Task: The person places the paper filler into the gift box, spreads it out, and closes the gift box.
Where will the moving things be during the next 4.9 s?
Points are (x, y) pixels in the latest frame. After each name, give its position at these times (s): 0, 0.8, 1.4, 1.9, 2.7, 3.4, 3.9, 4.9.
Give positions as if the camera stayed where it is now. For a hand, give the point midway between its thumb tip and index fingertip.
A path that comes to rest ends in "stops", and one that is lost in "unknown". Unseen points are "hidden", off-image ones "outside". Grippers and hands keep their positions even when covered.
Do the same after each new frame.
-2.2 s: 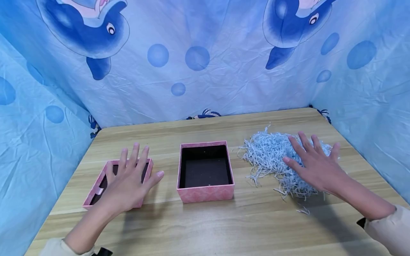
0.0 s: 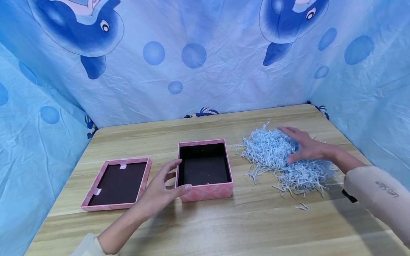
light blue shredded paper filler: (284, 159) (281, 159) (281, 159) (280, 150) (272, 139) (246, 137) (229, 140) (210, 157)
right hand: (279, 144) (274, 154) (279, 148) (281, 137) (269, 123) (244, 121) (223, 127) (200, 147)

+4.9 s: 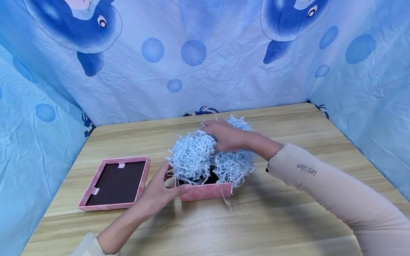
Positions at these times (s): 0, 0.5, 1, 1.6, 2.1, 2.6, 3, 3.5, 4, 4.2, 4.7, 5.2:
light blue shredded paper filler: (210, 156) (201, 159) stops
right hand: (200, 146) (187, 152) (186, 153) (181, 152) (186, 148) (185, 159) (182, 165) (186, 170) (184, 167) (181, 160) (187, 157) (184, 168)

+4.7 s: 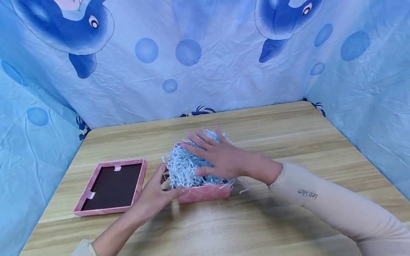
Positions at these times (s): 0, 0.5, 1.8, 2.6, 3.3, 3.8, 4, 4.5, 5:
right hand: (184, 159) (181, 170) (181, 161) (201, 160) (217, 166) (202, 171) (195, 165) (183, 168) (183, 173)

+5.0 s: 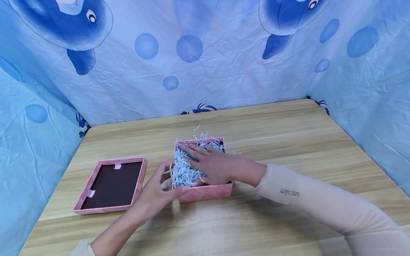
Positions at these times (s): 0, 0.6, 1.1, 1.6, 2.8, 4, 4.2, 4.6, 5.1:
right hand: (184, 173) (188, 177) (188, 174) (190, 161) (214, 143) (212, 159) (210, 168) (199, 181) (183, 190)

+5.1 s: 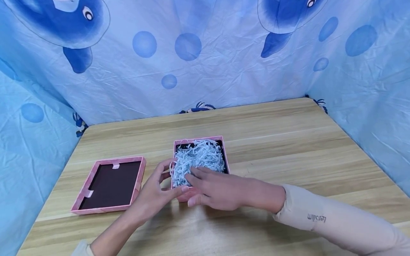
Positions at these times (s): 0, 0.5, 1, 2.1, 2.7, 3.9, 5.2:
right hand: (182, 190) (181, 172) (176, 170) (183, 178) unknown

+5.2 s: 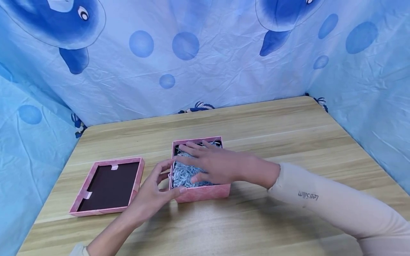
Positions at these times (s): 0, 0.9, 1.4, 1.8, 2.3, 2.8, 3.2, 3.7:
right hand: (178, 172) (174, 185) (183, 182) (181, 178) (171, 185) (178, 181) (183, 180) (187, 171)

